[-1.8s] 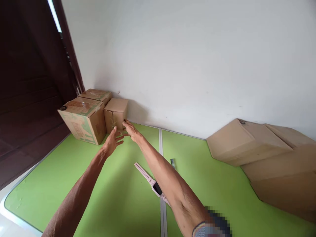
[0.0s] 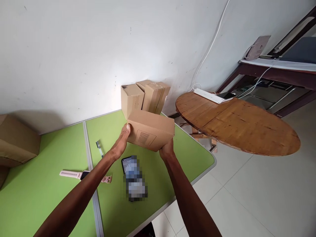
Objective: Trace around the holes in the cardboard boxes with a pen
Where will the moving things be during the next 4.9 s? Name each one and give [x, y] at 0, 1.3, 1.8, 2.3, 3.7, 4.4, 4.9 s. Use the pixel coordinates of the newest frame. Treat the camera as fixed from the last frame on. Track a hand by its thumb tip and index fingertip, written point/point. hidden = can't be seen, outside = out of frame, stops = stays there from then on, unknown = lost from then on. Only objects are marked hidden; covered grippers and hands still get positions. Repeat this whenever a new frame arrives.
flat printed cardboard box: [150, 130] [21, 206] [16, 224] outside outside outside outside
left hand: [129, 123]/[133, 121] outside/[25, 210] outside/[38, 197] outside/[54, 201] outside outside/[37, 232] outside/[33, 222]
right hand: [170, 124]/[155, 122] [52, 210]/[63, 206] [53, 226]/[62, 224] outside/[48, 233] [75, 217]/[94, 198] [65, 200]/[83, 198] [104, 161]/[102, 163]

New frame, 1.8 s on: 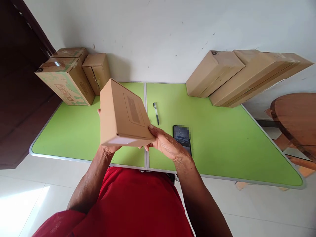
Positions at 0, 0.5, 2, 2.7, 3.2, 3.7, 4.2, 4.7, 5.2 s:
flat printed cardboard box: [124, 115] [141, 135] [141, 148] [129, 158] [134, 158] [143, 162] stops
black and clear pen: [156, 113] [156, 113] [156, 113] [156, 113] [159, 111] [176, 156] [168, 160] [176, 162] [184, 149]
left hand: [105, 105]/[131, 110] [129, 128]/[130, 121] [127, 153]/[121, 140] [121, 141]/[116, 133] [128, 142]/[113, 127] [139, 153]/[125, 128] [142, 157]/[128, 126] stops
right hand: [148, 126]/[140, 133] [152, 132]/[143, 129] [152, 133]/[155, 134] [143, 122]/[145, 130] [159, 118]/[157, 119] [148, 145]/[149, 143] [140, 148]/[138, 146] [146, 150]/[145, 154] [157, 135]/[155, 140]

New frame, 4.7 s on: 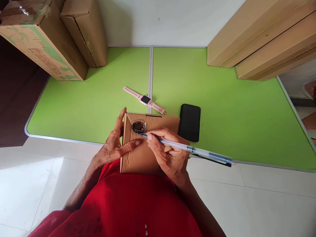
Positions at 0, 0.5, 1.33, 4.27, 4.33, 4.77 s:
black smartphone: [190, 122] [190, 122] [190, 122] [146, 143] [149, 142] [193, 119]
flat printed cardboard box: [145, 145] [144, 146] [143, 144] hidden [120, 143] [139, 144]
black and clear pen: [185, 148] [202, 134] [165, 80] [163, 87] stops
left hand: [142, 141]/[126, 105] [142, 140]/[125, 107] [134, 132]/[120, 109] unknown
right hand: [148, 134]/[147, 139] [164, 117]/[160, 122] [161, 88]/[163, 90] [166, 138]/[138, 143] [166, 137]/[141, 141] [204, 109]/[185, 113]

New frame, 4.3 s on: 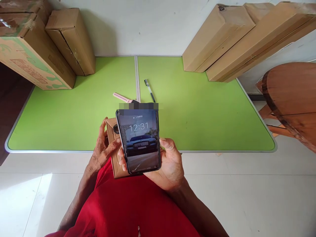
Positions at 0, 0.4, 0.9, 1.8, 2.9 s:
black smartphone: [140, 141] [177, 118] [178, 112] [176, 114] [165, 120]
flat printed cardboard box: [114, 148] [133, 146] [136, 146] [119, 140] [95, 151]
left hand: [118, 137]/[107, 118] [120, 137]/[107, 119] [121, 138]/[106, 120] [101, 133]/[88, 116] [61, 149]/[68, 134]
right hand: [155, 136]/[133, 142] [185, 109]/[171, 113] [180, 105]/[183, 111] [178, 114]/[180, 116] [83, 135]/[88, 134]

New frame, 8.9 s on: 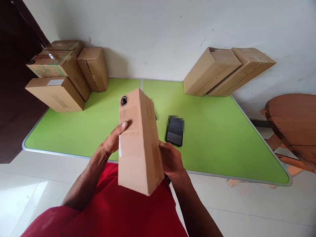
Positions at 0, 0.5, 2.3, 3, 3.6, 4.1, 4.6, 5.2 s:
long narrow cardboard box: [140, 142] [141, 143] [114, 148] [133, 149] [135, 149] [135, 149] [130, 152] [127, 151]
black and clear pen: [155, 113] [155, 113] [153, 104] [197, 125] [188, 150] [199, 142] [166, 100] [159, 109]
right hand: [157, 142]/[144, 143] [161, 137]/[150, 114] [150, 113]/[151, 113] [162, 118]/[162, 116] [139, 133]/[135, 130] [152, 127]/[150, 129] [162, 109]/[162, 114] [166, 122]/[177, 122]

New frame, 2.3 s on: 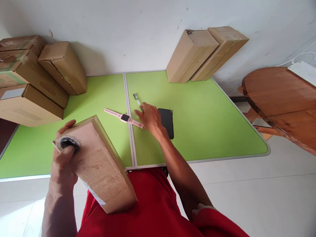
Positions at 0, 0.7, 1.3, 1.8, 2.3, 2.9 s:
long narrow cardboard box: [98, 165] [121, 160] [123, 160] [122, 161] [118, 164] [115, 164]
black and clear pen: [138, 101] [183, 127] [177, 161] [188, 148] [150, 95] [145, 105]
left hand: [72, 147]/[76, 121] [122, 152]/[105, 113] [126, 152]/[109, 112] [126, 153]/[107, 113] [115, 150]/[99, 115] [112, 149]/[97, 116]
right hand: [136, 112]/[138, 110] [142, 126]/[143, 122] [121, 145]/[113, 145] [135, 136]/[132, 139] [148, 105]/[148, 110] [154, 118]/[165, 115]

